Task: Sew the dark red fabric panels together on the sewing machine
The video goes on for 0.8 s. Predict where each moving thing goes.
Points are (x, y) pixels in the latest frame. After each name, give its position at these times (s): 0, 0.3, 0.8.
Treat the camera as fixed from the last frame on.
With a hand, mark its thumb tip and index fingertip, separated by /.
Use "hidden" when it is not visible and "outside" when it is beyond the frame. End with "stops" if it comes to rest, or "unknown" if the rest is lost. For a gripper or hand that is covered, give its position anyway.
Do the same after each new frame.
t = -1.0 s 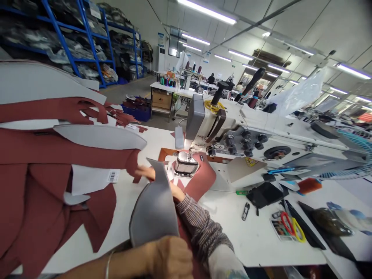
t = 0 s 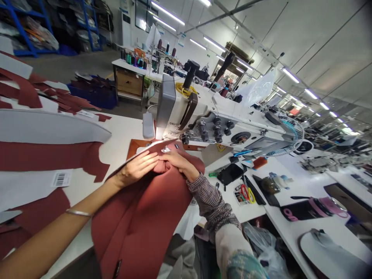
dark red fabric panel with grey backing: (145, 213) (149, 206) (153, 206)
left hand: (148, 167)/(160, 163) (152, 161)/(162, 157) (154, 156)/(165, 151)
right hand: (158, 156)/(162, 160) (169, 150)/(170, 150) (169, 146)/(169, 147)

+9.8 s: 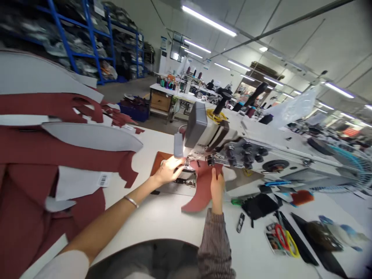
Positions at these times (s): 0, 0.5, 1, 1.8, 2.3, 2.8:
dark red fabric panel with grey backing: (202, 186) (172, 149) (202, 175) (202, 175) (202, 175) hidden
dark red fabric panel with grey backing: (80, 156) (80, 156) (107, 236) (190, 254) (168, 255) (177, 225)
left hand: (183, 167)/(185, 165) (103, 164)/(112, 163) (153, 184)/(154, 178) outside (167, 185)/(172, 184) (171, 179)/(182, 176)

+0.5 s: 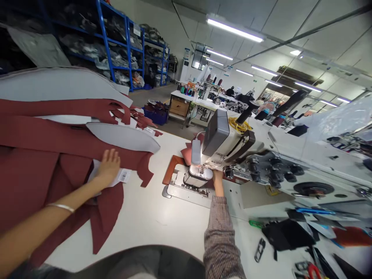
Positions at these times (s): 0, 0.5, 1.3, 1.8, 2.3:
dark red fabric panel with grey backing: (188, 153) (218, 185) (218, 185) (218, 185) hidden
dark red fabric panel with grey backing: (90, 147) (125, 226) (200, 267) (176, 262) (187, 234)
left hand: (126, 161)/(134, 161) (167, 186)/(168, 180) outside (181, 189)/(185, 190) (185, 185)/(196, 183)
right hand: (214, 167)/(211, 167) (184, 219)/(179, 212) (189, 224)/(192, 215) (196, 187)/(193, 183) (196, 175)/(197, 183)

